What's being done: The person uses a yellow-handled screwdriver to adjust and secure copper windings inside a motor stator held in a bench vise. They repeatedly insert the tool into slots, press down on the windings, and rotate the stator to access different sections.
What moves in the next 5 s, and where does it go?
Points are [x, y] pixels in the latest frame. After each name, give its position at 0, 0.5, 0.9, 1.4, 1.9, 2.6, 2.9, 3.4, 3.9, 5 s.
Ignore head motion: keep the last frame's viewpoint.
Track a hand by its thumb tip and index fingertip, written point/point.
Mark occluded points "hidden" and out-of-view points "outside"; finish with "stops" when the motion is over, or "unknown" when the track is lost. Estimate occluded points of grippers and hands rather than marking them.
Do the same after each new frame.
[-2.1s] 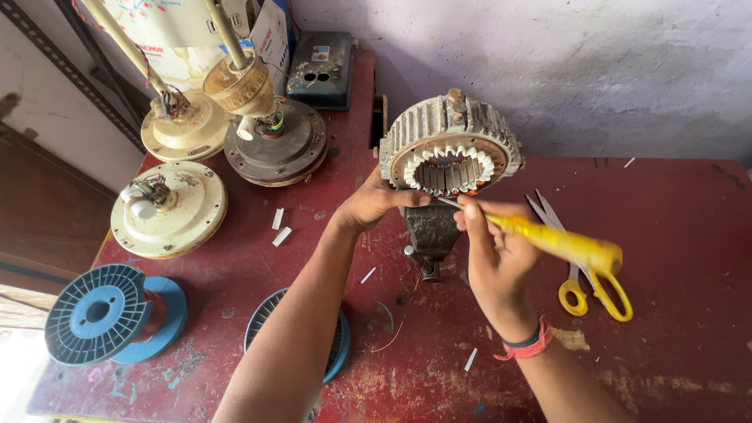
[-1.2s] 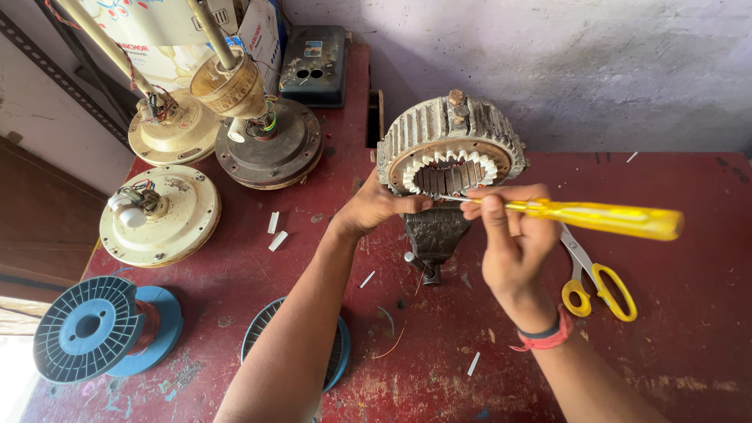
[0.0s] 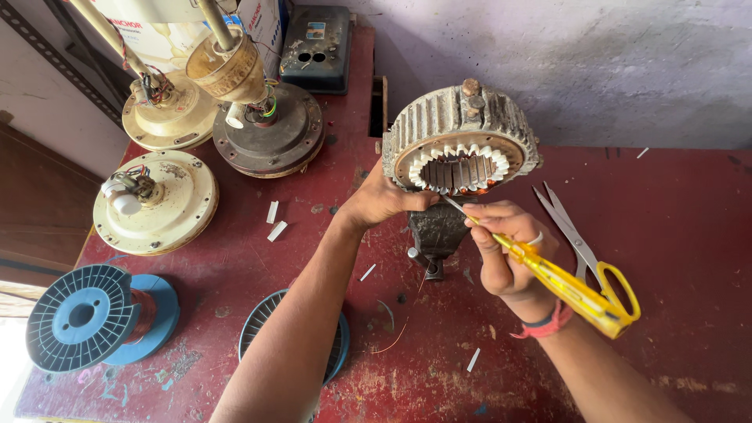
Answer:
yellow-handled screwdriver: [538, 264] [627, 275] [527, 285] [521, 314] stops
thin copper wire strand: [404, 325] [404, 325] [404, 325] [410, 317] [401, 308] [413, 309] [414, 315] [416, 321] [415, 290] [425, 259]
left hand: [434, 202]/[436, 150] [435, 197]/[432, 143] [405, 184]/[407, 133] [333, 146]/[336, 155] [321, 149]/[332, 162] [335, 152]/[348, 164] [337, 149]/[351, 163] [351, 167]/[357, 169] [362, 170]/[367, 169] [429, 233]/[449, 210]
right hand: [479, 225]/[491, 225] [530, 246]/[529, 238] [505, 299]/[518, 299] [574, 247]/[587, 256] [604, 164]/[609, 167] [612, 140]/[612, 140] [589, 171]/[589, 170] [650, 222]/[648, 216] [456, 299]/[456, 273] [426, 261]/[428, 264]

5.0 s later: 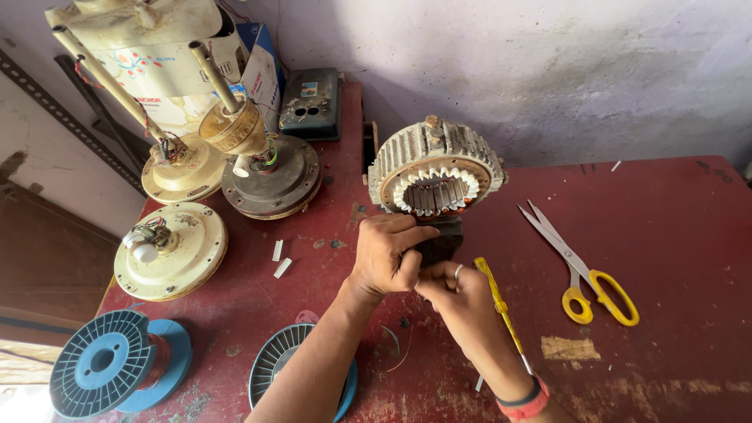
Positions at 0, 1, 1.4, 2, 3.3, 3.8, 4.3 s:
thin copper wire strand: [418, 282] [419, 215] [416, 215] [410, 215] [441, 237] [438, 251] [439, 260]
left hand: [413, 253]/[429, 232] [336, 195]/[357, 182] [344, 164]/[399, 173] [354, 148]/[405, 158] [356, 160]/[402, 161] [359, 163]/[400, 161] [373, 219]/[393, 169]
right hand: [417, 282]/[419, 285] [429, 211]/[429, 194] [415, 216]/[425, 182] [408, 214]/[421, 182] [443, 249]/[437, 259] [439, 263]/[435, 277] [437, 277]/[434, 288]

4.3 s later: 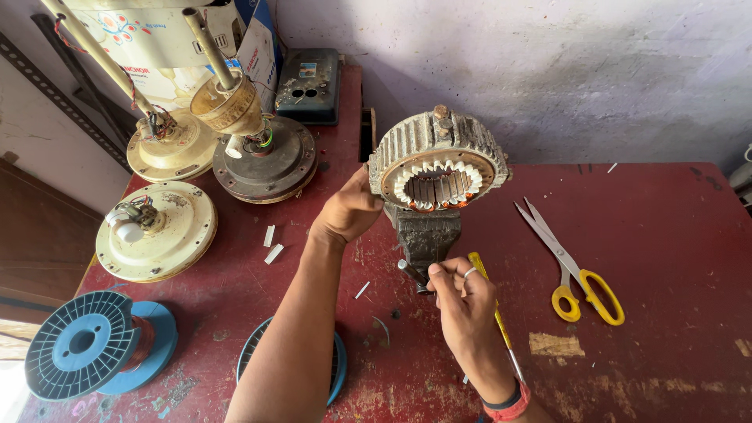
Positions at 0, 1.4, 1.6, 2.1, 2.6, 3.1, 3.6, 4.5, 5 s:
blue spool of copper wire: [290, 365] [290, 365] [290, 365] [290, 365] [290, 365] [290, 365] [290, 365] [320, 374] [272, 313]
thin copper wire strand: [437, 251] [430, 241] [429, 245] [424, 281] [431, 226] [424, 290] [429, 268] [427, 251] [431, 251]
left hand: [372, 208]/[395, 158] [416, 217]/[416, 172] [415, 216]/[414, 170] [415, 220]/[409, 168] [416, 215]/[413, 170] [414, 218]/[409, 168] [363, 198]/[379, 116] outside/[322, 312] [276, 329]/[251, 255]
right hand: [435, 268]/[431, 279] [450, 262]/[447, 265] [434, 218]/[436, 213] [414, 380]/[414, 383] [435, 227]/[435, 219] [413, 399]/[415, 404] [431, 304]/[431, 297] [365, 351]/[358, 352] [457, 362]/[450, 367]

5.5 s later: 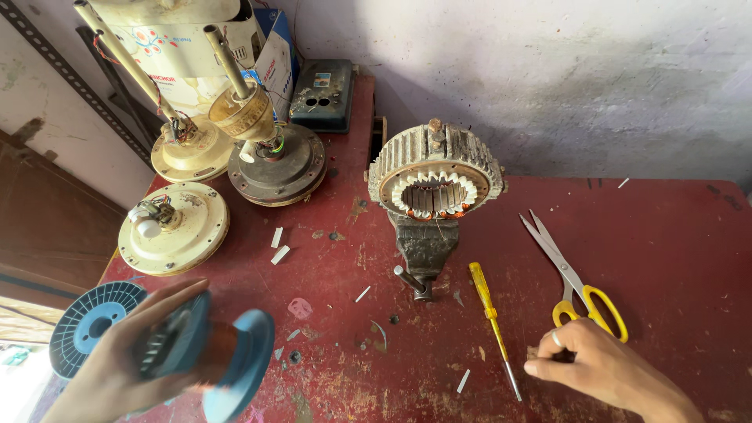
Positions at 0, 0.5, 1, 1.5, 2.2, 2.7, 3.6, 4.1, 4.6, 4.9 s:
blue spool of copper wire: [209, 352] [219, 335] [302, 331] [288, 333] stops
thin copper wire strand: [449, 244] [447, 240] [445, 235] [443, 228] [431, 241] [430, 232] [397, 202] [414, 208] stops
left hand: [198, 338]/[181, 284] [246, 350]/[216, 279] [329, 367]/[317, 280] [412, 229]/[414, 216] [411, 246]/[430, 219] [420, 231]/[420, 222] [357, 199]/[369, 200] [364, 128]/[414, 150] [370, 138]/[414, 150] [373, 140]/[414, 152]
right hand: [526, 370]/[540, 371] [533, 371]/[556, 370] [507, 368]/[518, 359] [459, 255]/[465, 241] [431, 273]/[433, 271] [445, 243]/[445, 230] [428, 203]/[419, 181] [412, 214]/[421, 183] [410, 218]/[424, 178] [414, 219]/[433, 176]

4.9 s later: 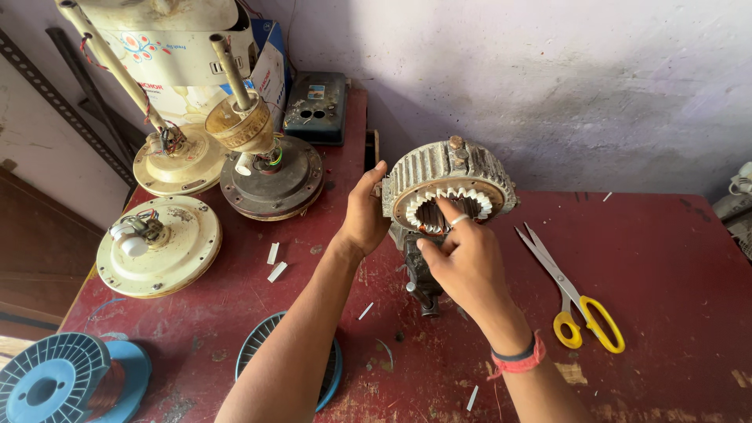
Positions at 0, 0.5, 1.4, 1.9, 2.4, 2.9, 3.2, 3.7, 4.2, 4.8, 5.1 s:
thin copper wire strand: [423, 234] [444, 239] [424, 221] [422, 232] [423, 238] [439, 235] [441, 232] [438, 240] [444, 245] [439, 261] [437, 271]
left hand: [378, 163]/[417, 174] [373, 166]/[413, 173] [369, 162]/[418, 176] [369, 161]/[413, 172] [368, 167]/[418, 181] [379, 183]/[410, 185] [380, 178]/[414, 179] [376, 173]/[414, 177] [383, 212]/[399, 213] [430, 246]/[423, 186] [430, 243]/[430, 196]
right hand: [422, 241]/[439, 199] [443, 251]/[449, 250] [430, 216]/[436, 207] [429, 239]/[432, 231] [428, 248]/[428, 237] [442, 240]/[445, 239] [440, 238]/[443, 237] [437, 247]/[441, 242] [445, 254]/[446, 252] [440, 272]/[440, 268] [434, 288]/[435, 284]

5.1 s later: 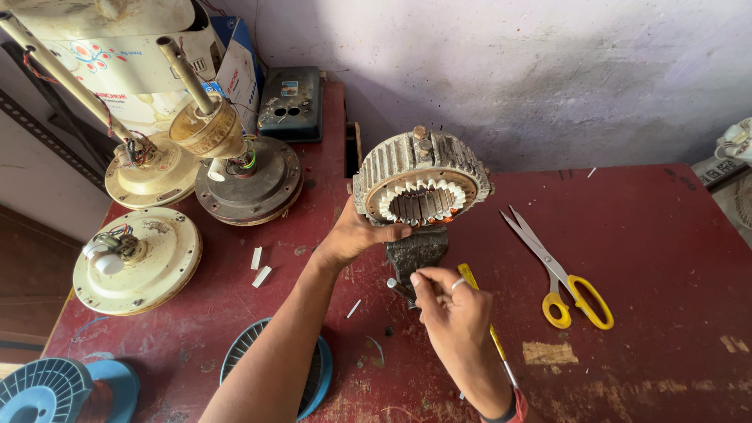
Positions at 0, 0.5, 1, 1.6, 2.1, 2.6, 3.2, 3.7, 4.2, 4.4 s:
thin copper wire strand: [418, 261] [416, 284] [414, 247] [407, 254] [408, 242] [406, 245] [405, 244] [404, 247] stops
left hand: [408, 234]/[406, 185] [401, 234]/[396, 178] [405, 235]/[402, 184] [405, 236]/[406, 188] [394, 241]/[399, 208] [395, 240]/[399, 209] [395, 234]/[399, 201] [395, 233]/[401, 202] [399, 229]/[403, 196] [401, 230]/[407, 198]
right hand: [416, 279]/[417, 275] [401, 391]/[399, 391] [431, 234]/[490, 194] [418, 228]/[425, 181] [415, 231]/[416, 189] [411, 233]/[418, 188] [412, 228]/[416, 181] [411, 230]/[409, 187] [418, 240]/[417, 192] [419, 239]/[419, 192]

